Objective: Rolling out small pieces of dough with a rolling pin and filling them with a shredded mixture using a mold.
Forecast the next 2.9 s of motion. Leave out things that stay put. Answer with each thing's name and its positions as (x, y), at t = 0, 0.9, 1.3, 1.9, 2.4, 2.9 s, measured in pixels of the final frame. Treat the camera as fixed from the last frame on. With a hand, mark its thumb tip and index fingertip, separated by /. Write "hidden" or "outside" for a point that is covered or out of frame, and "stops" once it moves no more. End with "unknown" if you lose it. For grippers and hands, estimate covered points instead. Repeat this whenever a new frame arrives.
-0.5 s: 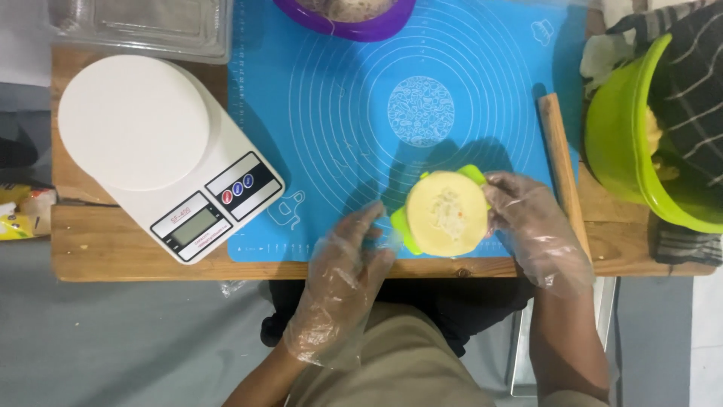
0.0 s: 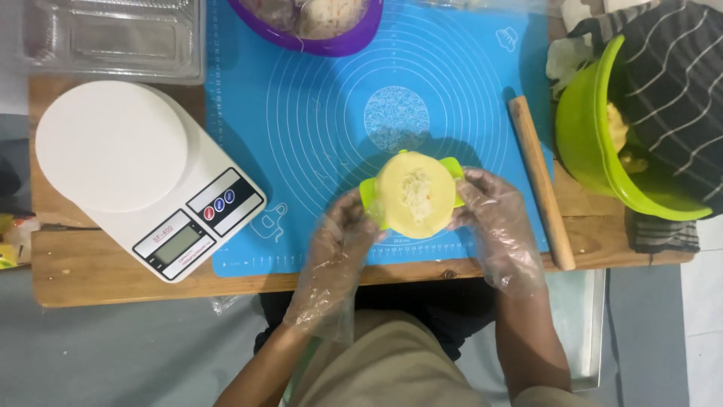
green dumpling mold with filled dough round: (415, 196) (402, 195) (399, 194) (400, 205) (399, 202) (397, 200)
left hand: (379, 223)/(373, 187) (361, 204)/(355, 175) (354, 204)/(350, 176) stops
right hand: (458, 182)/(458, 174) (428, 232)/(415, 227) (434, 227)/(413, 214) (443, 198)/(426, 195) (502, 187)/(478, 180) (446, 205)/(442, 181)

